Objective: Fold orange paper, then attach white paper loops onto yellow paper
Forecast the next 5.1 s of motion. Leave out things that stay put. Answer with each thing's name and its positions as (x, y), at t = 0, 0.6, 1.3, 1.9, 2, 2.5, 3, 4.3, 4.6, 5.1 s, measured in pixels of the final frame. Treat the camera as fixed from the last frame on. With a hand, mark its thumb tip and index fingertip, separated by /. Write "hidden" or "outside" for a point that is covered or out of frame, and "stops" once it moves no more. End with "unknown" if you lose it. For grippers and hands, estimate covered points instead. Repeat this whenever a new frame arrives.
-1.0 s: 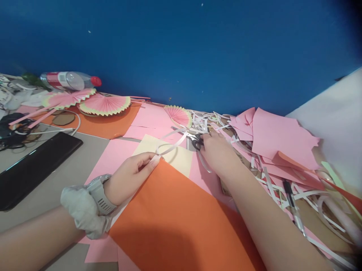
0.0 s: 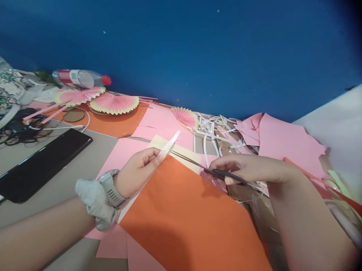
black-handled scissors: (207, 170) (199, 171) (188, 169) (186, 167) (186, 168) (186, 168) (186, 169) (184, 167) (189, 170) (202, 168)
orange paper sheet: (187, 221) (184, 219) (182, 214) stops
right hand: (219, 184)/(217, 185) (209, 183)/(211, 185) (194, 179)/(195, 183) (192, 178)/(198, 184) (191, 176)/(199, 183) (193, 179)/(199, 185) (191, 180)/(196, 184) (188, 177)/(198, 183) (196, 180)/(201, 186) (217, 179)/(211, 185)

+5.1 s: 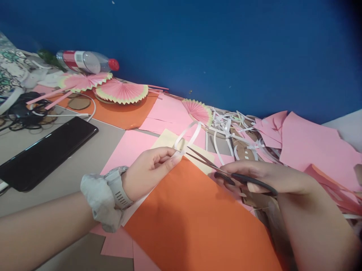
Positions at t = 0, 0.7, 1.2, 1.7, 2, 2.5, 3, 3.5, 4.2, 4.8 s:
black-handled scissors: (222, 172) (221, 174) (208, 172) (203, 170) (203, 170) (202, 169) (202, 169) (204, 168) (217, 163) (213, 182)
orange paper sheet: (197, 222) (197, 222) (198, 223) (197, 222) (197, 222) (196, 221) (196, 221) (197, 222) (197, 229) (198, 232)
white tape loop: (189, 136) (189, 137) (188, 144) (187, 144) (187, 143) (187, 143) (187, 143) (190, 145) (189, 148) (192, 150)
left hand: (181, 157)/(179, 167) (182, 157)/(180, 166) (182, 158)/(181, 168) (183, 157)/(182, 168) (182, 157)/(179, 169) (181, 157)/(178, 169) (181, 156)/(179, 168) (183, 158)/(181, 170) (185, 165)/(183, 170) (186, 167)/(186, 174)
right hand: (243, 188)/(229, 190) (240, 192)/(227, 193) (217, 186)/(213, 187) (204, 179)/(202, 185) (205, 180)/(205, 187) (204, 178)/(209, 187) (204, 178)/(208, 186) (216, 180)/(220, 186) (239, 179)/(213, 181) (227, 218)/(201, 187)

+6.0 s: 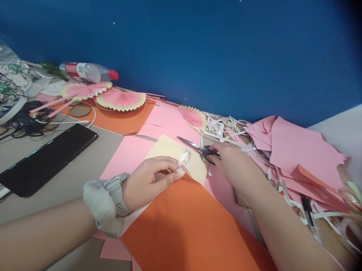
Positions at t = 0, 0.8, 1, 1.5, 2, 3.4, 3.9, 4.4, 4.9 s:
orange paper sheet: (193, 229) (192, 228) (193, 228) (194, 225) (193, 230) (193, 233) (191, 238) stops
white tape loop: (184, 158) (184, 159) (184, 158) (178, 153) (188, 158) (186, 159) (221, 124) (183, 146) (172, 162)
left hand: (183, 173)/(188, 178) (182, 171)/(184, 178) (182, 171)/(184, 178) (178, 169)/(182, 175) (185, 180)/(188, 185) (184, 182)/(187, 184) (175, 162)/(176, 144) (177, 164)/(184, 171) (177, 187)/(208, 149)
right hand: (211, 154)/(210, 155) (211, 154)/(207, 153) (212, 153)/(203, 149) (198, 145)/(194, 161) (193, 151)/(198, 161) (197, 152)/(204, 163) (237, 130)/(236, 140) (202, 169)/(206, 183) (180, 198)/(192, 203)

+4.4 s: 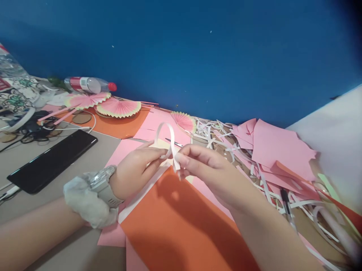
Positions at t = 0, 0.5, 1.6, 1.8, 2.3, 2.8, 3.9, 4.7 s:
orange paper sheet: (178, 224) (178, 224) (178, 224) (178, 224) (178, 224) (178, 224) (191, 227) (188, 202)
white tape loop: (166, 143) (155, 154) (163, 145) (189, 142) (197, 122) (187, 157) (180, 150) (150, 159)
left hand: (163, 158)/(170, 164) (162, 175)/(184, 145) (168, 148)/(184, 149) (187, 147)/(200, 154) (193, 136)/(198, 143) (189, 148)/(196, 153) (151, 241)/(167, 201) (129, 242)/(140, 193)
right hand: (176, 156)/(180, 167) (159, 177)/(171, 184) (163, 166)/(164, 177) (167, 162)/(170, 165) (191, 140)/(187, 146) (168, 161)/(169, 163) (175, 157)/(173, 164) (138, 181)/(137, 187)

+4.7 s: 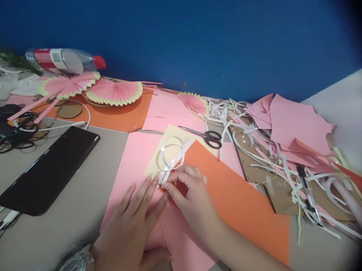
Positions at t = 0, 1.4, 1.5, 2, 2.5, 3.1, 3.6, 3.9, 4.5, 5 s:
orange paper sheet: (226, 198) (232, 193) (232, 193) (237, 199) (226, 194) (222, 192) (223, 195) (221, 193) (217, 190) (217, 189)
white tape loop: (172, 154) (178, 162) (182, 160) (216, 149) (182, 157) (186, 159) (181, 161) stops
left hand: (168, 246)/(169, 194) (154, 200)/(159, 199) (155, 200)/(160, 198) (163, 214)/(169, 190) (166, 233)/(171, 191) (165, 234)/(169, 191) (171, 235)/(168, 195) (165, 233)/(167, 195) (162, 234)/(164, 194) (163, 234)/(164, 194)
right hand: (164, 182)/(165, 189) (165, 187)/(164, 192) (167, 185)/(166, 191) (197, 161)/(197, 170) (165, 179)/(170, 187) (166, 179)/(171, 188) (167, 183)/(171, 192) (164, 182)/(167, 189) stops

